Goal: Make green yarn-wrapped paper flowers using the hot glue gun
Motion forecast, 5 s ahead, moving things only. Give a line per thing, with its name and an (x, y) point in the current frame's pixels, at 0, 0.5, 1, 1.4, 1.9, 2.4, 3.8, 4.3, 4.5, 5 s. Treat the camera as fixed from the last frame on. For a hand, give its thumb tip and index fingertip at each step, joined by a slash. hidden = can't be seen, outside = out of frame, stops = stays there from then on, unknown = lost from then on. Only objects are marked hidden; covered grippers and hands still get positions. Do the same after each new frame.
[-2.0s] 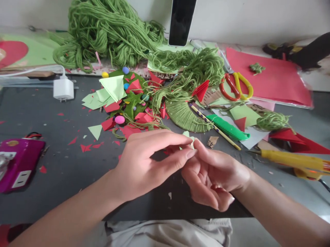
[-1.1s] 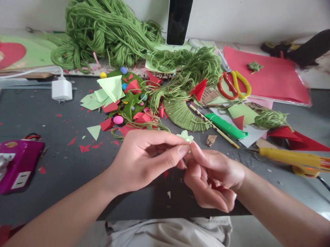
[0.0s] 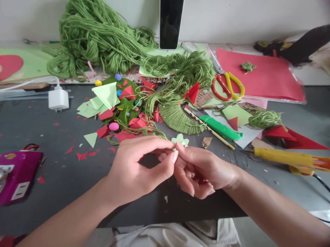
length of green yarn strands: (174, 149) (172, 142) (169, 149) (157, 148) (167, 152) (157, 142) (182, 153) (188, 201) (183, 197) (178, 200)
small green yarn-wrapped flower: hidden hidden hidden hidden hidden hidden (142, 154) (146, 144) (144, 142) (142, 143)
left hand: (175, 153)/(176, 154) (169, 145)/(175, 152) (160, 144)/(167, 150) (138, 127)/(131, 143) (159, 145)/(159, 143) (158, 134)/(157, 131) (138, 187)/(136, 188) (145, 150)/(144, 129) (147, 152)/(148, 135) (146, 148)/(143, 140)
right hand: (174, 141)/(189, 194) (172, 136)/(179, 177) (169, 139)/(177, 182) (186, 137)/(188, 147) (185, 138)/(193, 140) (159, 145)/(153, 124) (242, 99)/(227, 90) (199, 139)/(196, 119) (185, 149)/(183, 127) (175, 143)/(176, 134)

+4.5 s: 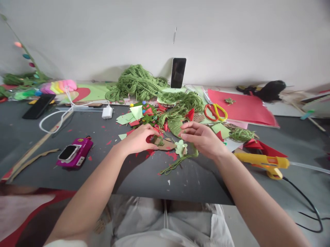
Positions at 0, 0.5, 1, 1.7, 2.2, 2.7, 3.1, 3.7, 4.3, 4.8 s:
small green yarn-wrapped flower: (157, 141) (157, 140) (169, 132) (173, 133) (173, 136) (172, 131) (171, 133) (174, 135) stops
left hand: (158, 148)/(160, 138) (158, 144)/(157, 140) (168, 132)/(166, 126) (174, 139)/(173, 130) (175, 135)/(173, 132) (172, 133)/(169, 130) (171, 133)/(170, 130) (177, 139)/(175, 133) (175, 139)/(171, 133) (178, 143)/(173, 137)
right hand: (182, 136)/(182, 128) (177, 133)/(178, 133) (175, 137)/(173, 133) (176, 134)/(175, 135) (175, 135)/(174, 135) (177, 132)/(178, 130) (175, 135)/(178, 139) stops

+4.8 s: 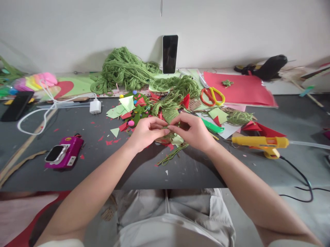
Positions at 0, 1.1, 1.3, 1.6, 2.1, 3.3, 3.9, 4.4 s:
small green yarn-wrapped flower: (168, 127) (167, 126) (167, 126) (168, 126) (168, 126) (168, 126) (150, 118) (162, 128)
left hand: (173, 133)/(167, 127) (167, 127)/(163, 119) (169, 128)/(166, 119) (172, 131)/(168, 123) (169, 127)/(165, 122) (168, 127)/(167, 122) (150, 117)/(150, 111) (176, 133)/(175, 118)
right hand: (170, 127)/(171, 128) (173, 126)/(172, 128) (171, 127)/(172, 128) (171, 127)/(173, 127) (172, 127)/(174, 127) (173, 126)/(173, 127) (187, 119)/(184, 121) (184, 118)/(180, 120)

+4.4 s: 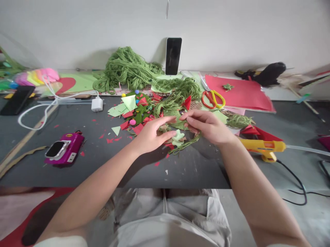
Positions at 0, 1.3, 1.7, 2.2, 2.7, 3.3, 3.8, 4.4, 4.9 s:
length of green yarn strands: (185, 145) (193, 158) (187, 156) (194, 159) (229, 155) (228, 154) (205, 155) (186, 156) (181, 158)
yellow hot glue gun: (263, 147) (263, 147) (263, 147) (263, 147) (263, 147) (263, 146) (254, 161) (220, 167) (214, 164)
left hand: (177, 133)/(177, 119) (148, 151)/(151, 148) (137, 143)/(138, 145) (149, 152)/(150, 155) (154, 154)/(158, 152) (198, 160)/(194, 164) (178, 157)/(176, 160) (173, 158)/(173, 161) (174, 158)/(173, 162)
right hand: (186, 119)/(181, 121) (255, 167)/(250, 166) (255, 175)/(251, 175) (252, 167)/(258, 175) (262, 164)/(270, 165) (254, 152)/(257, 149) (248, 167)/(247, 173) (214, 179)/(213, 182) unknown

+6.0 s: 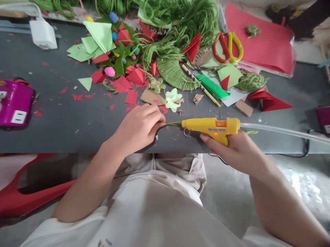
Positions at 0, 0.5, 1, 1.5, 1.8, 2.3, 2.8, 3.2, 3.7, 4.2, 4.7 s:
length of green yarn strands: (173, 123) (175, 124) (179, 122) (181, 123) (182, 122) (182, 122) (183, 122) (183, 121) (183, 122) (184, 123) (187, 124)
yellow hot glue gun: (214, 128) (219, 127) (224, 127) (229, 128) (231, 128) (234, 128) (238, 128) (241, 129) (244, 129) (246, 133) (255, 137)
left hand: (161, 121)/(161, 127) (159, 120)/(160, 127) (159, 121)/(160, 126) (159, 120)/(159, 126) (158, 120)/(158, 126) (154, 121)/(155, 127) (152, 121)/(154, 126) (151, 121)/(152, 126) (145, 122)/(147, 126) (143, 121)/(144, 125) (142, 120)/(144, 124)
right hand: (200, 137)/(220, 150) (207, 137)/(224, 150) (211, 137)/(228, 152) (214, 137)/(231, 152) (217, 137)/(233, 152) (218, 137)/(234, 154) (221, 136)/(236, 155) (223, 137)/(237, 155) (226, 137)/(240, 156) (229, 140)/(244, 159) (236, 145)/(248, 163)

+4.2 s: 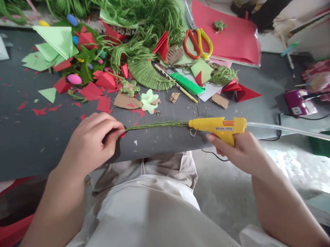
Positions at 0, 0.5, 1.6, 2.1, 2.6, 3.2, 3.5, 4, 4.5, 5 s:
length of green yarn strands: (165, 124) (169, 125) (159, 125) (160, 126) (160, 126) (156, 127) (158, 127) (157, 129) (162, 125) (156, 113)
yellow hot glue gun: (221, 127) (229, 130) (279, 113) hidden hidden (264, 103) stops
left hand: (118, 129)/(120, 133) (118, 128)/(120, 132) (97, 127)/(100, 129) (99, 127)/(102, 130) (100, 128)/(102, 131) (97, 129)/(101, 132) (90, 128)/(95, 131) (74, 134)/(84, 139) (71, 132)/(82, 138) (68, 112)/(73, 121)
right hand: (207, 136)/(224, 152) (214, 139)/(229, 155) (258, 123)/(258, 123) unknown

